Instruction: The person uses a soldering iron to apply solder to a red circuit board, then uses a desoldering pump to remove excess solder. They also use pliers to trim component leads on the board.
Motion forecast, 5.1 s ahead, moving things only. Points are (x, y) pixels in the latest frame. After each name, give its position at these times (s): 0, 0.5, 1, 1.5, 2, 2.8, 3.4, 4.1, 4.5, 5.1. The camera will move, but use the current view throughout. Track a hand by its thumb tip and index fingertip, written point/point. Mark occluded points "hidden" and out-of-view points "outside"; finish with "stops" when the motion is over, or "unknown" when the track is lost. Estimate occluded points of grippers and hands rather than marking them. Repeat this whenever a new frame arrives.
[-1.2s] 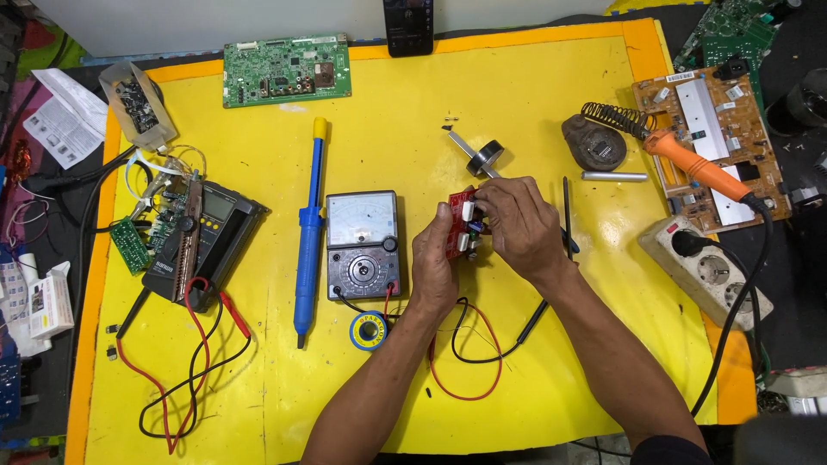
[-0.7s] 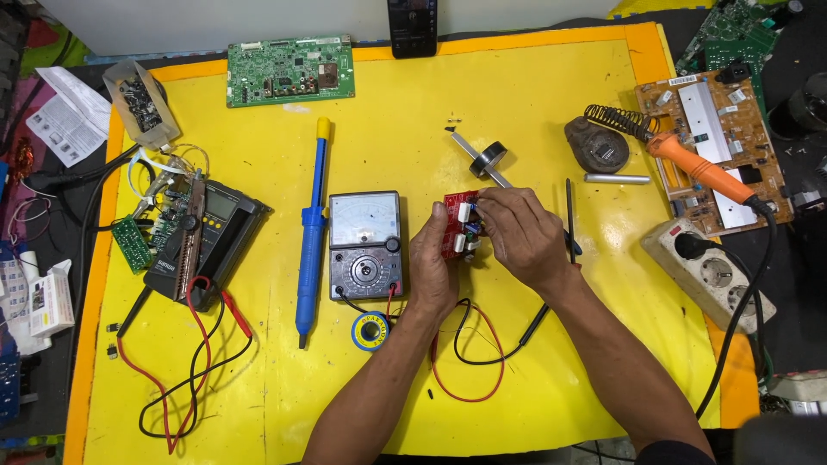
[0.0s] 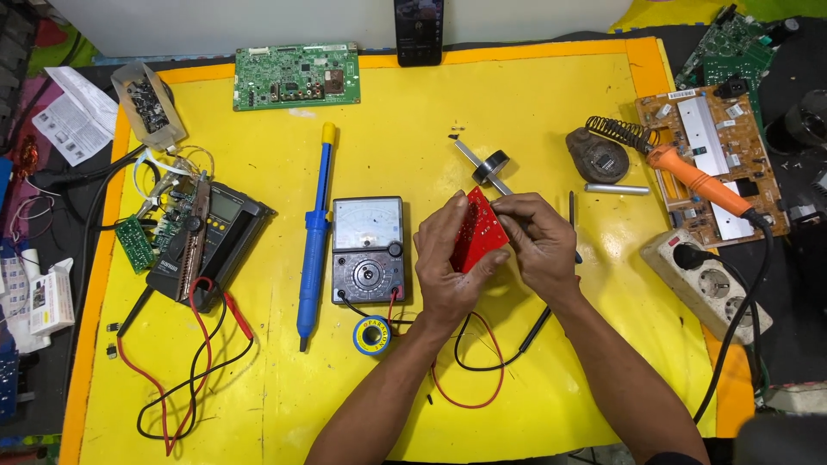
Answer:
red circuit board: (479, 231) (479, 231) (454, 222) (452, 225) (455, 229) (437, 224) stops
blue-handled cutting pliers: (576, 256) (576, 256) (576, 256) (523, 226) (524, 227) (534, 234) (502, 188) (538, 239) stops
metal tweezers: (487, 172) (487, 172) (502, 187) (496, 184) (505, 180) (496, 181) (496, 181) (496, 181) (523, 145) (577, 72)
black tape roll: (491, 168) (491, 168) (491, 168) (480, 161) (475, 161) (455, 163) stops
left hand: (509, 253)/(466, 198) (504, 250)/(482, 208) (432, 214)/(449, 195) (421, 214)/(458, 203) (427, 215)/(459, 208) (408, 219)/(437, 204) (411, 213)/(443, 205) (411, 213)/(437, 210) (415, 214)/(436, 206) (419, 214)/(429, 199)
right hand: (502, 217)/(497, 207) (505, 217)/(497, 208) (545, 236)/(550, 221) (529, 224)/(533, 210) (544, 209)/(543, 202) (529, 245)/(530, 230) (496, 205)/(514, 187) (499, 166)/(510, 154) (466, 166)/(475, 158) (606, 48)/(601, 46)

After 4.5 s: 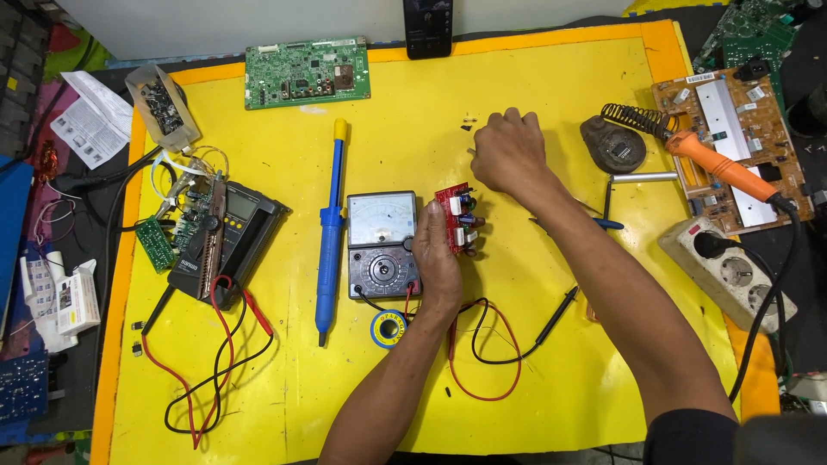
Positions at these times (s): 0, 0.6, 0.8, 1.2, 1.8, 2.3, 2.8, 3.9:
red circuit board: (456, 220) (459, 221) (460, 221) (468, 220) (468, 214) (483, 209) (486, 212) (522, 234)
blue-handled cutting pliers: (569, 225) (569, 225) (569, 225) (569, 225) (556, 219) (529, 237) (527, 240) (568, 268)
metal tweezers: (543, 138) (601, 62) (550, 73) (554, 92) stops
left hand: (432, 210)/(452, 201) (437, 209)/(445, 194) (440, 209)/(460, 202) (442, 211)/(459, 203) (443, 210)/(462, 190) (453, 214)/(474, 189) (464, 216)/(481, 190) (514, 254)/(523, 226)
right hand: (480, 160)/(488, 152) (632, 36)/(626, 34) (530, 98)/(519, 89) (546, 210)/(553, 178) (556, 231)/(536, 198) (529, 240)/(511, 220) (525, 233)/(506, 218) (568, 265)/(542, 247)

